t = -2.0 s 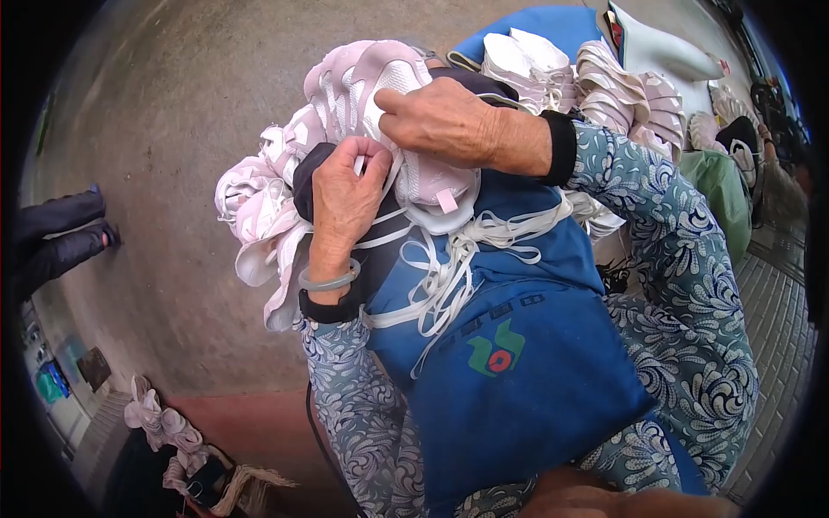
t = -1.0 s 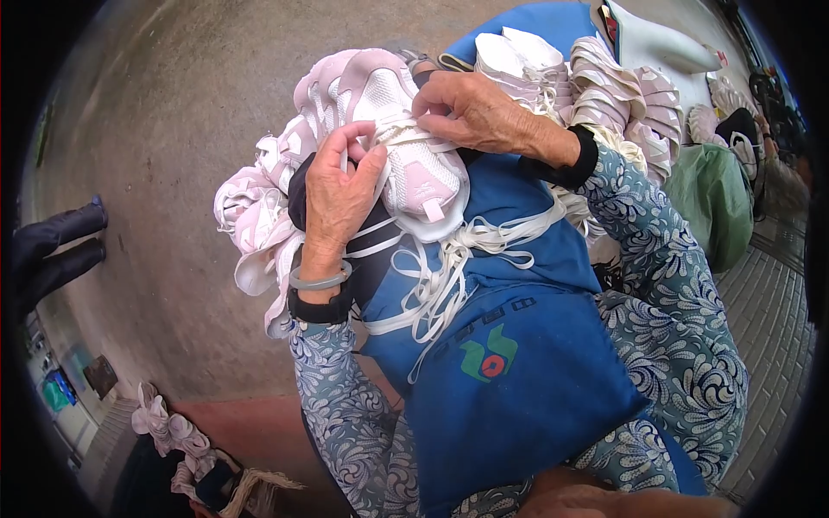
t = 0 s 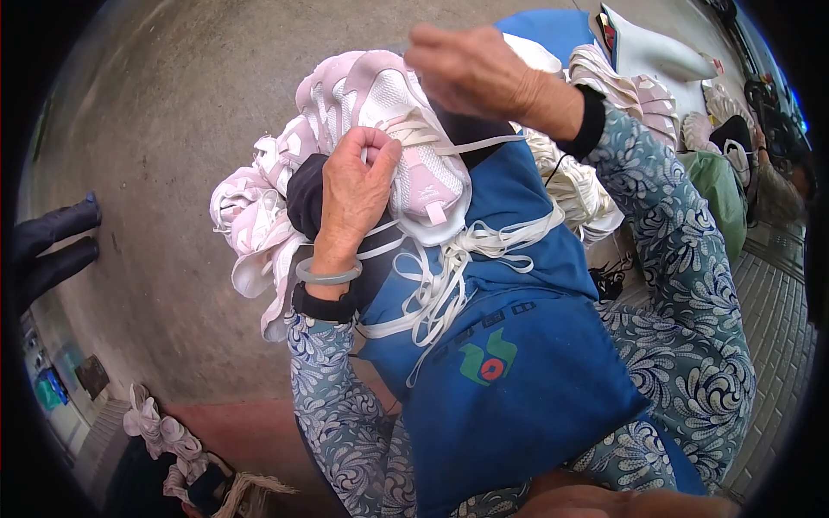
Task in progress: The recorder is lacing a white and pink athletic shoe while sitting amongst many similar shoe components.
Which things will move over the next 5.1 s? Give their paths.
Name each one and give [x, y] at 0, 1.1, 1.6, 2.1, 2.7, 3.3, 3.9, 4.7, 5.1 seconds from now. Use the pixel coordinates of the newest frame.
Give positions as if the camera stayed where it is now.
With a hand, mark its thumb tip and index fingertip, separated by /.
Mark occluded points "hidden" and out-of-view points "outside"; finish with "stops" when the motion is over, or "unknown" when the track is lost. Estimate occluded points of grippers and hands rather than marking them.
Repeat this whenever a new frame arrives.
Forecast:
pink and white shoe upper: [412, 148] [407, 150] [409, 154] [410, 150] [405, 154] [401, 154] stops
white flat shoelace: [411, 132] [401, 136] [402, 141] [404, 136] [399, 140] [394, 139] [383, 143] stops
left hand: [399, 142]/[391, 148] [369, 137]/[361, 140] [372, 136]/[370, 132] [375, 133]/[370, 131] [375, 132]/[367, 131] [372, 131]/[366, 129] [346, 147]/[340, 145] [341, 135]/[342, 145] [372, 153]/[362, 151]
right hand: [428, 77]/[438, 72] [437, 106]/[421, 95] [425, 122]/[415, 116] [424, 120]/[419, 107] [412, 115]/[411, 101] [404, 115]/[398, 104] [413, 128]/[409, 114] [417, 142]/[414, 125] [419, 139]/[415, 123]

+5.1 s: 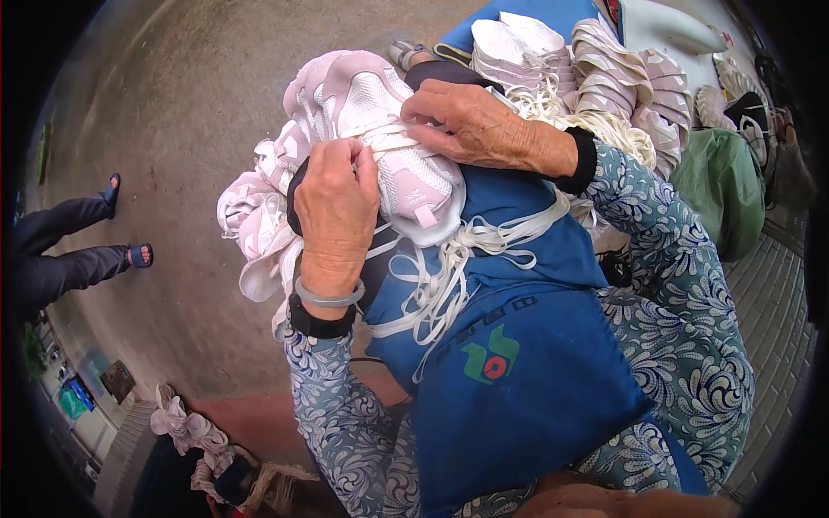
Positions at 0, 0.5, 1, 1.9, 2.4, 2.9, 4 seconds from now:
left hand: [371, 152]/[359, 150] [357, 148]/[359, 151] [359, 148]/[362, 149] [370, 149]/[371, 146] [367, 136]/[365, 147] [367, 138]/[369, 144] [385, 158]/[380, 153]
right hand: [418, 132]/[413, 116] [421, 135]/[414, 119] [410, 142]/[406, 127] [426, 127]/[420, 110] [421, 124]/[419, 109] [407, 128]/[411, 120] [433, 120]/[429, 114]

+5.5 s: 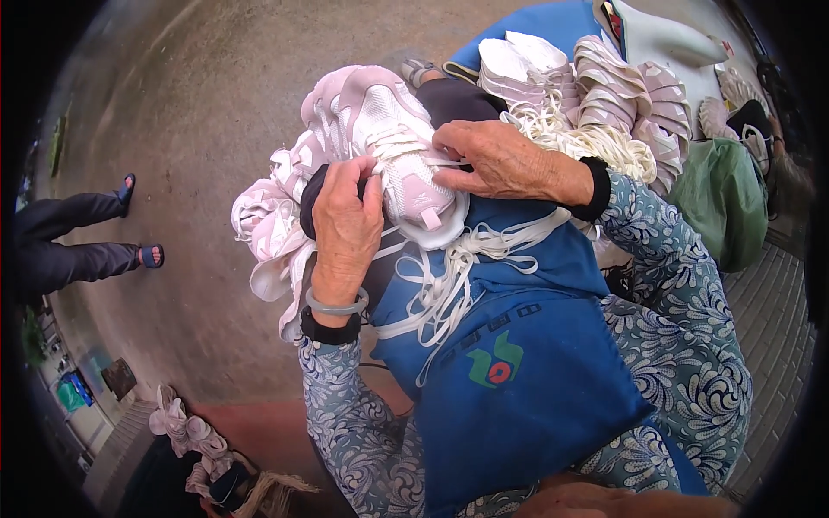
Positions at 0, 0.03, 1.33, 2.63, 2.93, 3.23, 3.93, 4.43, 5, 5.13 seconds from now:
white flat shoelace: [399, 146] [399, 145] [443, 168] hidden [519, 144] [553, 133] [472, 178] [403, 162] [386, 125] [378, 123]
left hand: [378, 175]/[366, 160] [378, 173]/[367, 158] [164, 154]/[190, 91] unknown

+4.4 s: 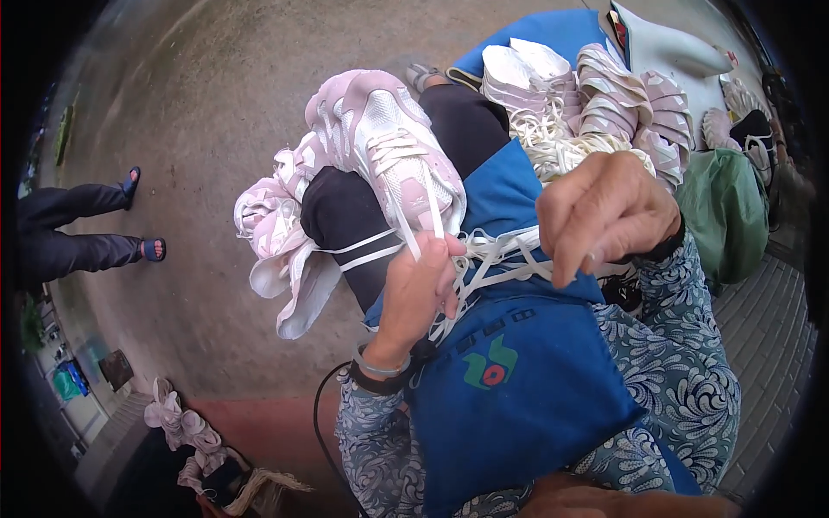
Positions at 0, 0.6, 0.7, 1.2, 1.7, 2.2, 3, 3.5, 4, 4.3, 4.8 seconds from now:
pink and white shoe upper: [407, 158] [407, 158] [407, 158] [407, 158] [407, 158] [395, 164] [391, 165] [388, 167] [382, 166] stops
white flat shoelace: [408, 181] [405, 160] [399, 163] [387, 168] [390, 154] [384, 151] [380, 157] [371, 162] [363, 167] [359, 188] [371, 171]
left hand: [435, 238]/[462, 253] [250, 310]/[265, 297] [210, 344]/[211, 323] [239, 313]/[251, 295] [414, 246]/[414, 228] [390, 228]/[412, 222] [400, 211]/[417, 226] [398, 213]/[413, 225] [397, 213]/[415, 223] [400, 220]/[418, 233] [355, 220]/[387, 234]
right hand: [590, 279]/[573, 279] [750, 58]/[736, 40] [741, 51]/[724, 27] [405, 165]/[398, 154] [473, 100]/[472, 95] [416, 165]/[414, 154] [410, 168]/[410, 166] [402, 175]/[389, 162] [386, 185]/[381, 174] [378, 183]/[369, 170] [383, 422]/[373, 407]

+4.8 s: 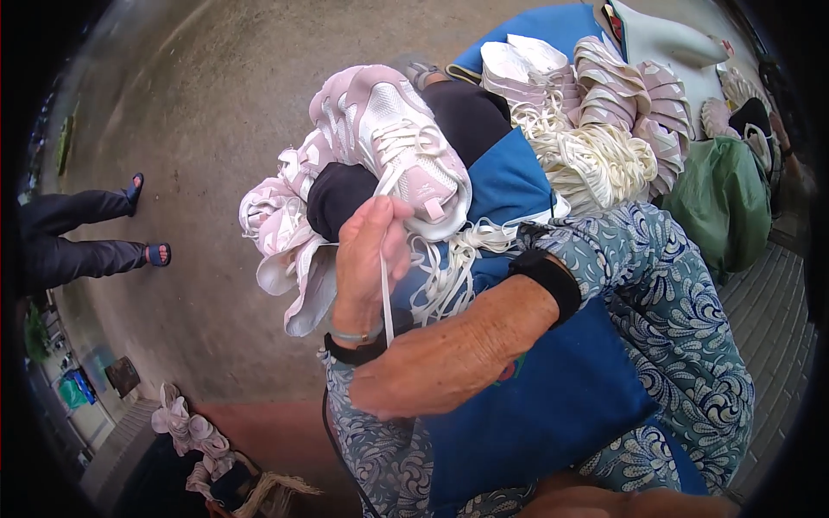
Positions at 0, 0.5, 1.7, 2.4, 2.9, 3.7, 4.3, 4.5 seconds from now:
white flat shoelace: [399, 153] [404, 153] [398, 136] [411, 147] [405, 168] [386, 168] [418, 162] [418, 165]
left hand: [383, 202]/[415, 217] [299, 339]/[330, 347] [408, 167]/[400, 161] [412, 185]/[411, 183] [413, 208]/[408, 202] [372, 216]/[371, 220] [338, 227]/[331, 230] [323, 223]/[333, 223]
right hand: [401, 406]/[392, 391] [450, 159]/[447, 148] [436, 153]/[437, 147] [447, 150]/[449, 145] [422, 155]/[419, 145] [402, 154]/[404, 147] [442, 40]/[439, 60] [476, 9]/[458, 31]

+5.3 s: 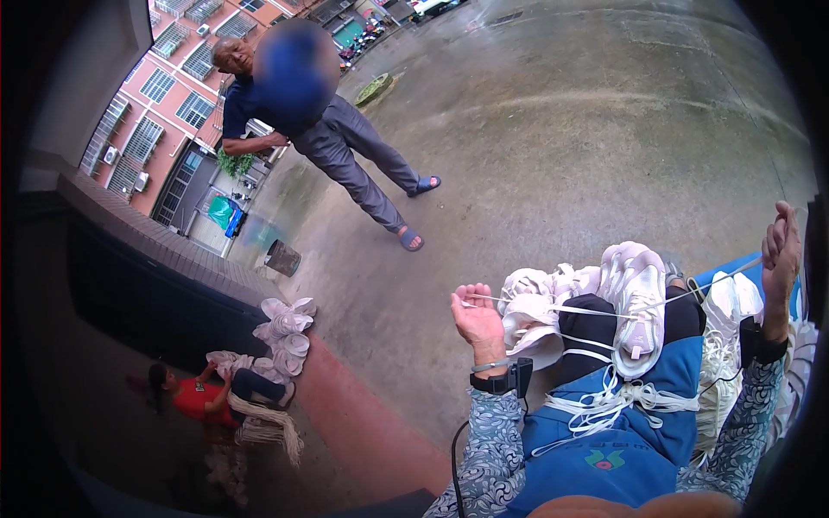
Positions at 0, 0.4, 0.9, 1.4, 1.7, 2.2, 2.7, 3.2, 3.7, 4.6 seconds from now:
white flat shoelace: [639, 308] [642, 312] [636, 316] [619, 305] [617, 330] [638, 300] [637, 307] [635, 309] [638, 309] [632, 302]
left hand: [453, 292]/[466, 285] [468, 291]/[476, 290] [585, 291]/[593, 284] [612, 311]/[627, 297] [605, 321]/[609, 326] [604, 339]/[614, 333] [615, 347]/[614, 354] [559, 303]/[565, 303] [555, 305]/[560, 305] [497, 291]/[501, 284]
right hand: [791, 212]/[778, 199] [787, 218]/[772, 213] [663, 277]/[641, 292] [621, 306]/[608, 296] [620, 319]/[615, 312] [611, 364]/[608, 359] [660, 333]/[662, 323] [650, 335]/[648, 338] [674, 317]/[663, 319] [663, 336]/[659, 327]

